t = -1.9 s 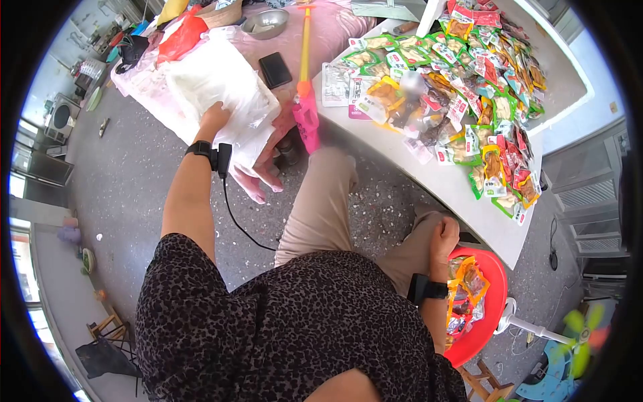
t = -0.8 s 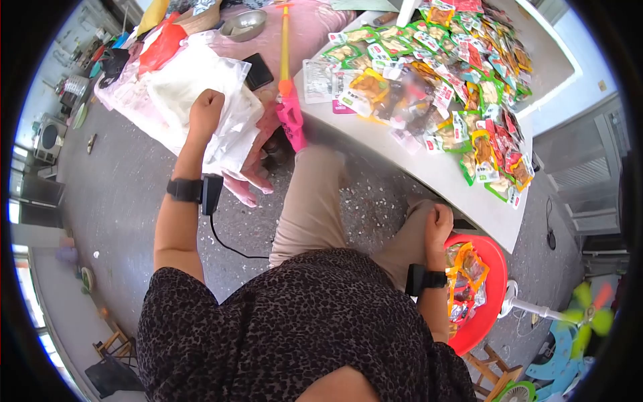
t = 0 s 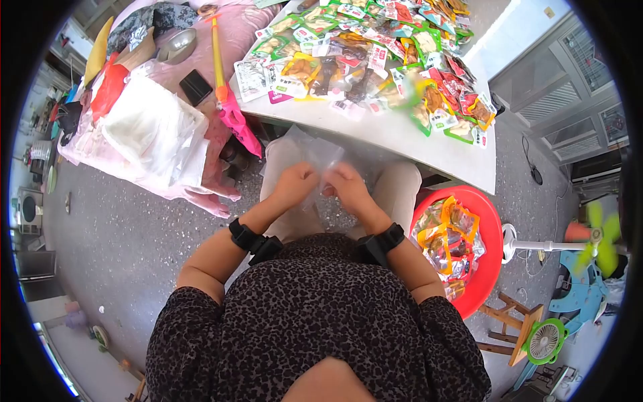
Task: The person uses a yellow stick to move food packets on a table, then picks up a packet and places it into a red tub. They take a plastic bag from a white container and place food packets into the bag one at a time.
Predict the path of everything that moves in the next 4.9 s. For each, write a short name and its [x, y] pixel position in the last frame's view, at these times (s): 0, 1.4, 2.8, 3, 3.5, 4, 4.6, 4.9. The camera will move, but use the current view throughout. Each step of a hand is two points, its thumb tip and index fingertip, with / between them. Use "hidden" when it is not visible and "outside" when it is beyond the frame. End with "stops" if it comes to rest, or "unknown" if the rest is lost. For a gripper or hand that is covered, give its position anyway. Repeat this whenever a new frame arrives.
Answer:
clear zip plastic bag: [311, 161] [287, 153] [289, 154] [291, 155] [298, 154] [290, 152] [296, 81] [284, 82]
clear packet of dark meat: [357, 90] [357, 90] [367, 144] [357, 155] [328, 148] [293, 149] [296, 82] [283, 84]
left hand: [316, 176]/[312, 177] [306, 159]/[306, 150] [314, 154]/[311, 154] [316, 153]/[313, 154] [329, 155]/[324, 156] [324, 153]/[320, 153] [307, 90]/[306, 91] [302, 83]/[303, 85]
right hand: [327, 173]/[324, 174] [357, 104]/[355, 103] [402, 140]/[400, 135] [394, 154]/[392, 148] [358, 159]/[357, 152] [316, 153]/[309, 153] [314, 99]/[311, 98] [344, 86]/[347, 84]

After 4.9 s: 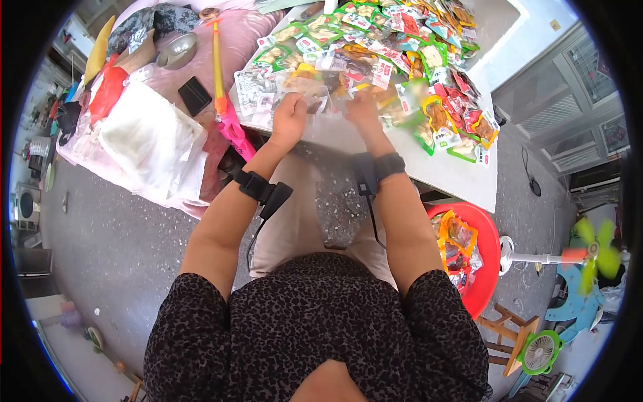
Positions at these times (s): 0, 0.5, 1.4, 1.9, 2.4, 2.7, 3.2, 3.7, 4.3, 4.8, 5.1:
clear zip plastic bag: [286, 97] [290, 101] [306, 118] [312, 116] [334, 109] [335, 111] [331, 109] [329, 109] [334, 118] [342, 121] [343, 120]
clear packet of dark meat: [284, 98] [287, 103] [302, 125] [302, 122] hidden hidden hidden hidden hidden hidden hidden
clear packet of dark meat: [336, 88] [336, 93] [352, 130] [348, 136] [338, 110] [336, 109] [332, 105] [329, 103] [334, 113] [338, 115] [340, 114]
clear packet of dark meat: [364, 67] [364, 67] [364, 67] [364, 67] [364, 67] [364, 67] [364, 67] [401, 97] [400, 165] [408, 175] [398, 174]
left hand: [305, 100]/[305, 101] [310, 102]/[312, 104] [350, 128]/[345, 127] [354, 130]/[351, 127] [371, 140]/[371, 135] [364, 141]/[364, 135] [364, 140]/[362, 138] [385, 128]/[382, 106] [403, 156]/[405, 152] [362, 160]/[358, 150] [360, 156]/[357, 151]
right hand: [347, 102]/[350, 100] [341, 96]/[342, 98] [361, 125]/[359, 126] [372, 151]/[370, 148] [368, 133]/[367, 128] [386, 134]/[384, 131] [384, 76]/[388, 77] [423, 91]/[419, 86] [429, 185]/[426, 176] [428, 196]/[429, 191] [423, 190]/[421, 187]

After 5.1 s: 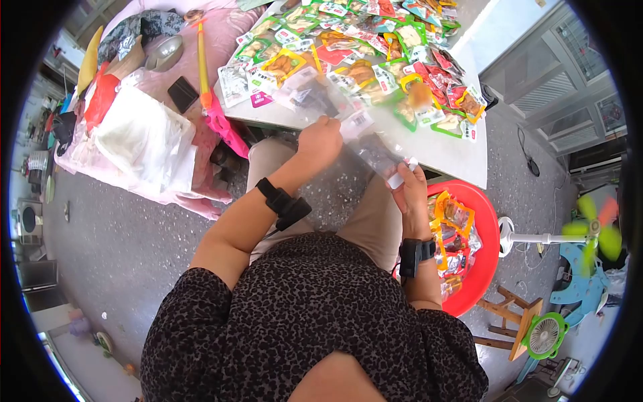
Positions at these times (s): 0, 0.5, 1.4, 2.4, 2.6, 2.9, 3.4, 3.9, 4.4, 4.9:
clear zip plastic bag: [315, 102] [313, 101] [309, 99] [332, 93] [337, 99] [344, 100] [347, 133] [346, 156] [399, 166] [476, 237]
clear packet of dark meat: [375, 150] [360, 141] [315, 104] [330, 97] [337, 102] [344, 105] [346, 137] [344, 159] [396, 168] [474, 238]
left hand: [336, 135]/[333, 131] [339, 136]/[335, 133] [334, 139]/[333, 133] [313, 76]/[315, 73] [320, 75]/[324, 74] [321, 77]/[326, 76] [331, 91]/[337, 97] [338, 115]/[341, 122] [341, 128]/[346, 126] [297, 164]/[298, 164]
right hand: [402, 164]/[400, 161] [387, 151]/[385, 149] [337, 126]/[336, 125] [364, 94]/[372, 72] [369, 88]/[371, 84] [375, 92]/[381, 91] [394, 127]/[397, 118] [365, 148]/[368, 140] [436, 172]/[436, 174] [493, 246]/[489, 247]

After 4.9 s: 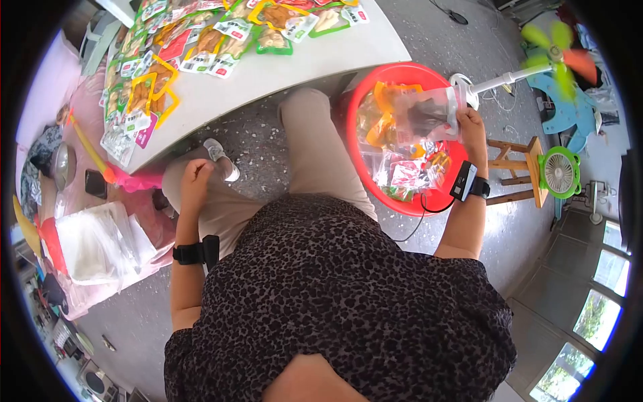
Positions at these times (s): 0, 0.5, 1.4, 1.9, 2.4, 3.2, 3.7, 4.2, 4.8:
clear zip plastic bag: [430, 114] [406, 149] [454, 154] [446, 138] hidden hidden hidden hidden hidden
clear packet of dark meat: [428, 115] [402, 151] [453, 156] [442, 139] hidden hidden hidden hidden hidden
clear zip plastic bag: hidden hidden hidden hidden hidden [107, 244] [108, 241] [107, 248] [174, 177]
left hand: [206, 166]/[208, 164] [210, 165]/[211, 163] [218, 153]/[219, 153] [218, 153]/[219, 151] [205, 156]/[204, 154] [99, 253]/[92, 253] [102, 250]/[102, 250] [87, 252]/[90, 253] [203, 177]/[205, 180]
right hand: [453, 113]/[451, 116] [423, 152]/[424, 155] [479, 152]/[479, 153] [490, 165]/[492, 164] [431, 101]/[430, 100] [287, 121]/[282, 114] [283, 122]/[279, 116] [283, 121]/[278, 114] [212, 169]/[211, 168]

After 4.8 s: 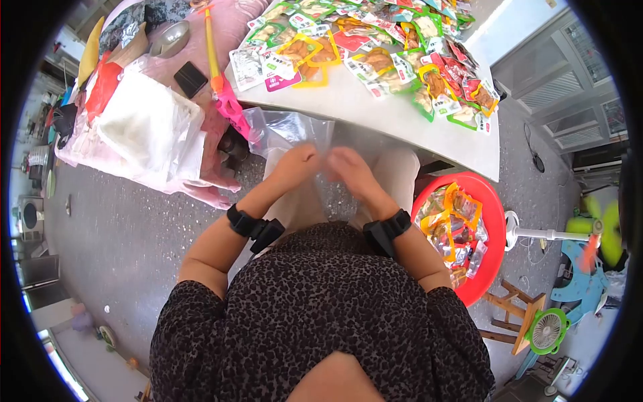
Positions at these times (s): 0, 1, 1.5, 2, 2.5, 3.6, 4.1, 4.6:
clear zip plastic bag: [291, 136] [318, 145] [317, 136] [319, 82] [327, 87] [322, 86] [322, 91] [332, 96]
green-edged food packet: [390, 82] [390, 82] [390, 82] [390, 82] [390, 82] [407, 86] [403, 106] [404, 113]
left hand: [317, 157]/[314, 160] [330, 161]/[331, 164] [329, 160]/[328, 154] [323, 110]/[324, 102] [348, 108]/[346, 100] [347, 106]/[344, 101] [356, 103]/[353, 102] [368, 104]/[364, 106]
right hand: [333, 157]/[328, 156] [346, 157]/[341, 161] [339, 159]/[338, 162] [341, 114]/[342, 117] [420, 111]/[427, 98] [421, 89]/[420, 89] [440, 111]/[438, 109] [438, 117]/[434, 115]

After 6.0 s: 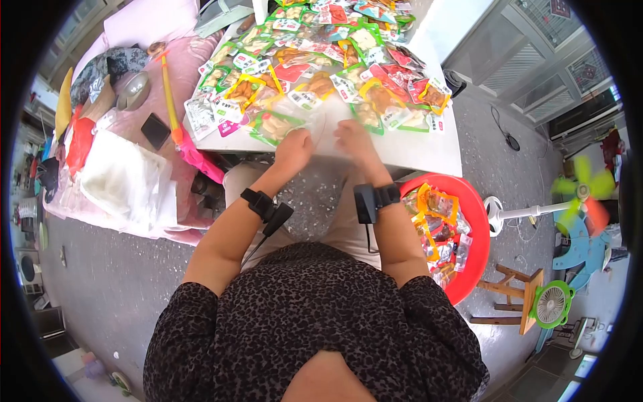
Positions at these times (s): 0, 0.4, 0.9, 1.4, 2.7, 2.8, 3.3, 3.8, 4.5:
green-edged food packet: [419, 121] [419, 121] [429, 143] [350, 138] [288, 123] [283, 123] stops
green-edged food packet: [351, 82] [351, 82] [351, 82] [351, 82] [351, 82] [351, 82] [352, 76] [354, 75] [355, 137]
right hand: [342, 129]/[339, 127] [442, 124]/[445, 127] [448, 153]/[445, 142] [379, 145]/[371, 130] [313, 138]/[318, 139] [315, 139]/[319, 137] [343, 90]/[348, 83] [348, 89]/[351, 84] [383, 136]/[379, 128]

